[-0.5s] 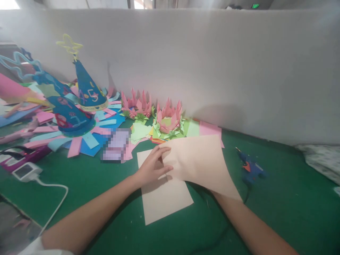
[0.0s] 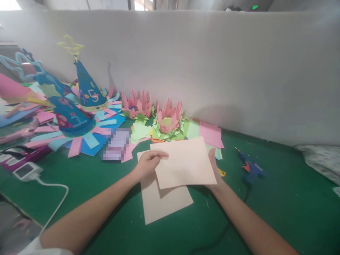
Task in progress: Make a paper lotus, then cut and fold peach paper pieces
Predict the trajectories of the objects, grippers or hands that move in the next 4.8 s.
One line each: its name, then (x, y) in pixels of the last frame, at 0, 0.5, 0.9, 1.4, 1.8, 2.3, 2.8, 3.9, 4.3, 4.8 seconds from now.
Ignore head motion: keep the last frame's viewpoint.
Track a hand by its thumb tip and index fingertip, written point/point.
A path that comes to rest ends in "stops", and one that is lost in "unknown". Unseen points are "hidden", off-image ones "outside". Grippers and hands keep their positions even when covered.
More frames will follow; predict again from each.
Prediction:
peach paper sheet: (183, 163) (180, 172) (179, 175) (178, 170) (177, 170) (177, 169) (177, 169) (166, 172) stops
left hand: (161, 159)/(167, 157) (171, 161)/(173, 160) (175, 166)/(172, 167) (169, 158)/(161, 149) (168, 156)/(162, 151) (168, 157)/(161, 154) (168, 157)/(161, 154) (160, 157)/(162, 159) (158, 158)/(161, 160) (156, 158)/(160, 160)
right hand: (212, 147)/(185, 147) (189, 158)/(182, 145) (180, 160)/(178, 150) (179, 165)/(177, 154) (179, 165)/(177, 153) (179, 165)/(177, 153) (179, 165)/(177, 153) (176, 170)/(174, 154) (174, 174)/(166, 170) (173, 176)/(170, 174)

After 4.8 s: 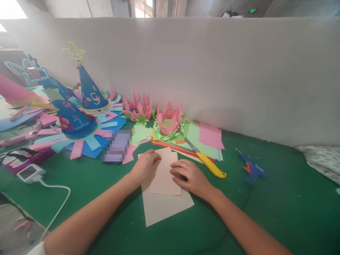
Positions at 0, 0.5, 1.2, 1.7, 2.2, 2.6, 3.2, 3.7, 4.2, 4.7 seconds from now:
left hand: (157, 159)/(161, 162) (163, 162)/(168, 163) (177, 173)/(180, 166) (176, 174)/(180, 163) (176, 176)/(178, 166) (175, 174)/(179, 165) (180, 178)/(175, 169) (179, 186)/(176, 170) (183, 195)/(176, 169) (184, 200)/(177, 170)
right hand: (174, 177)/(171, 176) (174, 189)/(183, 184) (175, 190)/(185, 184) (175, 190)/(186, 184) (178, 202)/(186, 187) (176, 200)/(185, 187) (175, 167)/(176, 160) (175, 168)/(176, 156) (178, 187)/(182, 171) (180, 191)/(184, 172)

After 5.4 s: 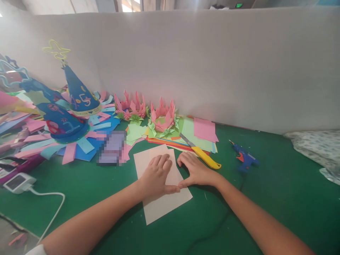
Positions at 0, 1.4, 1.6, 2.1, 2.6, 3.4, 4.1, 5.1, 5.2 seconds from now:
peach paper sheet: (164, 173) (153, 162) stops
yellow utility knife: (201, 154) (190, 165) (192, 171) (191, 171) (192, 169) (193, 169) (194, 168) (186, 171) (186, 171)
left hand: (183, 192)/(172, 167) (161, 158)/(164, 157) (160, 163)/(163, 160) (159, 164)/(163, 160) (158, 162)/(163, 161) (158, 161)/(163, 161) (157, 161)/(162, 161) (161, 165)/(161, 160) (162, 166)/(160, 160)
right hand: (178, 188)/(182, 168) (197, 167)/(186, 161) (200, 171)/(188, 167) (200, 171)/(187, 166) (201, 169)/(188, 166) (202, 169)/(189, 165) (203, 167)/(191, 164) (193, 172)/(182, 169) (191, 174)/(181, 169)

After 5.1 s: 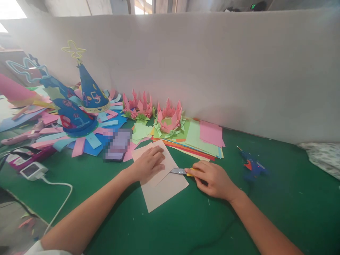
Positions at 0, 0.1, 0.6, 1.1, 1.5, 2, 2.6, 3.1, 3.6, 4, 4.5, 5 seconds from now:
peach paper sheet: (157, 164) (157, 164) (157, 164) (157, 165) (157, 165) (157, 165) (157, 167) (159, 170) stops
yellow utility knife: (190, 174) (190, 174) (189, 176) (189, 176) (186, 174) (181, 169) (179, 168) (178, 169) (174, 163) (174, 156) (198, 155) (198, 155)
left hand: (165, 166)/(165, 161) (166, 167)/(164, 161) (165, 168)/(164, 160) (165, 166)/(163, 153) (166, 167)/(160, 149) (166, 167)/(161, 149) (168, 170)/(163, 151) (164, 165)/(159, 152) (164, 165)/(160, 156) (164, 165)/(159, 155) (163, 164)/(164, 156) (163, 164)/(165, 159)
right hand: (197, 176)/(186, 171) (195, 177)/(185, 172) (193, 177)/(185, 173) (193, 178)/(185, 173) (189, 175)/(182, 171) (182, 169)/(176, 165) (180, 167)/(174, 163) (179, 168)/(173, 164) (174, 162)/(170, 159) (175, 158)/(171, 154) (180, 161)/(178, 156) (175, 165)/(178, 153)

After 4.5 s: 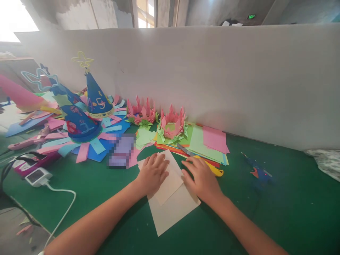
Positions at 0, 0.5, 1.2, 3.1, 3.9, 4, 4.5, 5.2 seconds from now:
peach paper sheet: (164, 177) (163, 178) (157, 182) (146, 193) stops
peach paper sheet: (171, 203) (171, 203) (194, 171) (192, 176) (165, 180) (164, 179) (167, 174) (180, 174)
left hand: (167, 171)/(168, 163) (167, 171)/(169, 165) (166, 170)/(169, 167) (164, 153)/(169, 156) (154, 153)/(156, 150) (153, 151)/(156, 150) (164, 159)/(163, 165) (177, 169)/(172, 161)
right hand: (185, 169)/(182, 163) (180, 172)/(182, 160) (215, 156)/(221, 152) (203, 162)/(197, 157) (184, 176)/(176, 172) (182, 178)/(176, 176) (184, 169)/(190, 175) (185, 169)/(181, 161)

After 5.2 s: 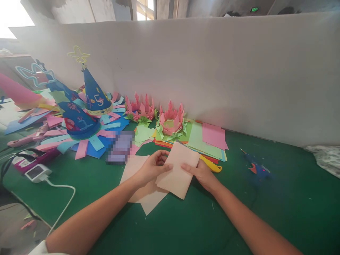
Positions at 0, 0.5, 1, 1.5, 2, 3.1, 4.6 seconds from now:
peach paper sheet: (178, 170) (175, 178) (174, 173) (174, 173) (170, 165) (164, 167) (164, 167)
left hand: (174, 164)/(170, 157) (169, 154)/(164, 159) (168, 153)/(162, 157) (167, 154)/(159, 153) (162, 153)/(162, 148) (158, 164)/(159, 152) (163, 163)/(166, 168)
right hand: (182, 165)/(180, 157) (179, 170)/(174, 161) (180, 164)/(175, 162) (179, 164)/(176, 164) (181, 160)/(184, 152) (173, 173)/(164, 169) (173, 173)/(164, 171)

